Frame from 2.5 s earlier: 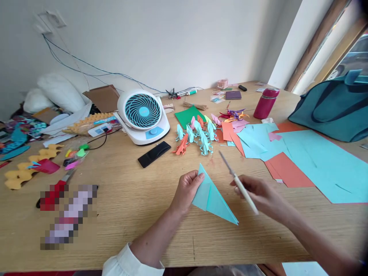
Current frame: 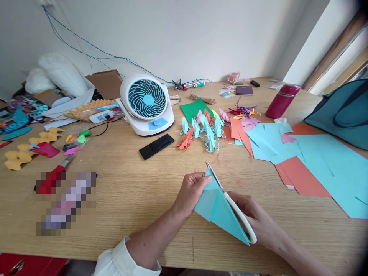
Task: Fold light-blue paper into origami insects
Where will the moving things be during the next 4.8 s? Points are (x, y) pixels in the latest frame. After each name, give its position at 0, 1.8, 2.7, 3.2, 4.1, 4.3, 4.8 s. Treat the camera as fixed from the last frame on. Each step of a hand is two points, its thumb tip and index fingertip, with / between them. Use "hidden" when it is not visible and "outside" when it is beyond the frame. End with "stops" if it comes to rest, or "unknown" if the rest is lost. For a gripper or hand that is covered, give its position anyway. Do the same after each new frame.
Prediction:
folded light-blue paper triangle: (219, 207) (215, 188) (223, 185) (223, 187) (226, 184) (225, 180) (224, 176)
large scissors with cream handles: (231, 202) (353, 187) (363, 193) stops
left hand: (210, 172)/(206, 188) (209, 170)/(198, 181) (218, 179)/(212, 186) (217, 178)/(214, 185) (218, 177)/(215, 184) (221, 181)/(216, 187) (220, 180)/(213, 187)
right hand: (220, 209)/(229, 220) (328, 182)/(330, 181) (222, 186)/(225, 187) (224, 182)/(228, 189) (227, 175)/(225, 183) (229, 172)/(232, 184) (231, 171)/(230, 180)

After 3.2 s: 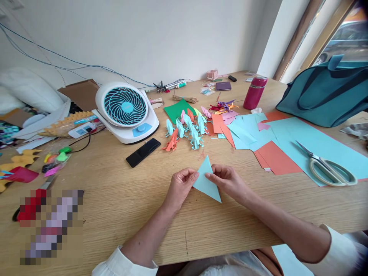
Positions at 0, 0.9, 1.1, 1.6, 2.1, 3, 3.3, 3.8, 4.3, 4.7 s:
folded light-blue paper triangle: (206, 180) (209, 177) (208, 173) (207, 170) (205, 167) (206, 192) (205, 201) (197, 211) (213, 205) (214, 209)
left hand: (200, 173)/(199, 180) (201, 172)/(200, 179) (204, 176)/(201, 181) (203, 175)/(198, 182) (200, 172)/(197, 179) (195, 175)/(200, 177) (196, 180)/(202, 184) (190, 186)/(196, 191) (206, 212)/(208, 203) (211, 210)/(210, 202)
right hand: (205, 176)/(212, 181) (208, 169)/(208, 177) (210, 165)/(215, 177) (210, 165)/(212, 172) (212, 162)/(216, 171) (206, 179)/(202, 179) (206, 193)/(208, 190) (209, 202)/(206, 205) (218, 198)/(214, 198) (221, 203)/(218, 202)

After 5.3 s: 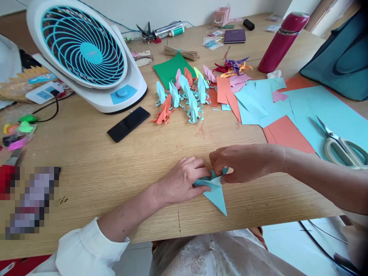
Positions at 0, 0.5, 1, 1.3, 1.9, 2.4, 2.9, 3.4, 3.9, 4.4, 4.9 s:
folded light-blue paper triangle: (215, 190) (216, 188) (212, 188) (208, 187) stops
left hand: (211, 191)/(208, 180) (213, 180)/(207, 179) (196, 179)/(196, 175) (186, 175)/(188, 176) (185, 172)/(186, 173) (185, 171)/(185, 173) (184, 170)/(183, 172) (182, 169)/(183, 172) (182, 173)/(184, 171) (181, 187)/(190, 178) (181, 191)/(189, 178)
right hand: (226, 179)/(222, 182) (227, 177)/(229, 178) (212, 180)/(222, 183) (210, 183)/(220, 185) (211, 179)/(220, 181) (212, 172)/(222, 179) stops

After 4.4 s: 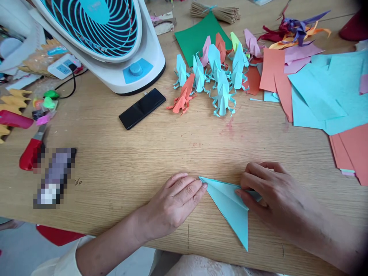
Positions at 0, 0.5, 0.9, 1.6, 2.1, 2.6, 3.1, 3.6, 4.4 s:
left hand: (196, 200)/(208, 190) (195, 204)/(207, 189) (195, 204)/(207, 188) (207, 207)/(212, 184) (213, 214)/(212, 184) (213, 213)/(212, 184) (214, 215)/(216, 187) (215, 216)/(215, 186) (218, 217)/(220, 190)
right hand: (240, 187)/(249, 198) (241, 187)/(249, 197) (241, 187)/(251, 199) (241, 187)/(252, 197) (247, 187)/(259, 199) (247, 188)/(260, 198) (244, 199)/(237, 195) (241, 207)/(236, 203) (264, 229)/(253, 221)

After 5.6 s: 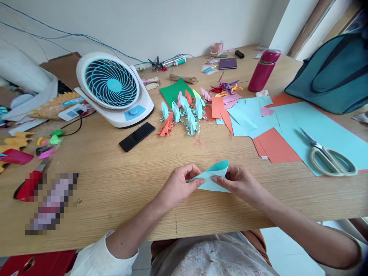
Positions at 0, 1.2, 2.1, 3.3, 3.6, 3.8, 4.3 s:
folded light-blue paper triangle: (213, 178) (207, 188) stops
left hand: (206, 180)/(200, 181) (205, 182)/(207, 183) (205, 193)/(214, 190) (205, 208)/(217, 195) (208, 220)/(217, 198) stops
right hand: (211, 180)/(214, 184) (227, 185)/(223, 184) (222, 184)/(231, 187) (238, 199)/(224, 195) (238, 199)/(222, 194) (239, 200)/(222, 193) (250, 198)/(233, 194)

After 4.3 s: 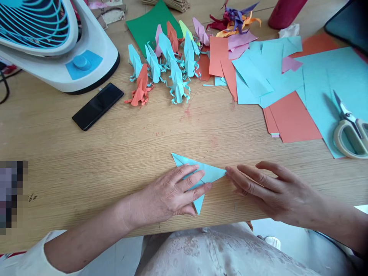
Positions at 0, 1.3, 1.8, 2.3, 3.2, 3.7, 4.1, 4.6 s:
folded light-blue paper triangle: (200, 176) (198, 133) (194, 144) (202, 148) (205, 133) stops
left hand: (194, 213)/(209, 188) (194, 130)/(185, 129) (195, 146)/(185, 150) (195, 150)/(188, 154) (186, 139)/(189, 146) (184, 144)/(193, 151) (184, 143)/(190, 149) (181, 143)/(189, 151)
right hand: (250, 192)/(229, 185) (230, 107)/(205, 115) (191, 139)/(194, 146) (196, 133)/(200, 145) (195, 137)/(199, 140) (196, 139)/(206, 141) (197, 136)/(207, 138) (198, 136)/(207, 139)

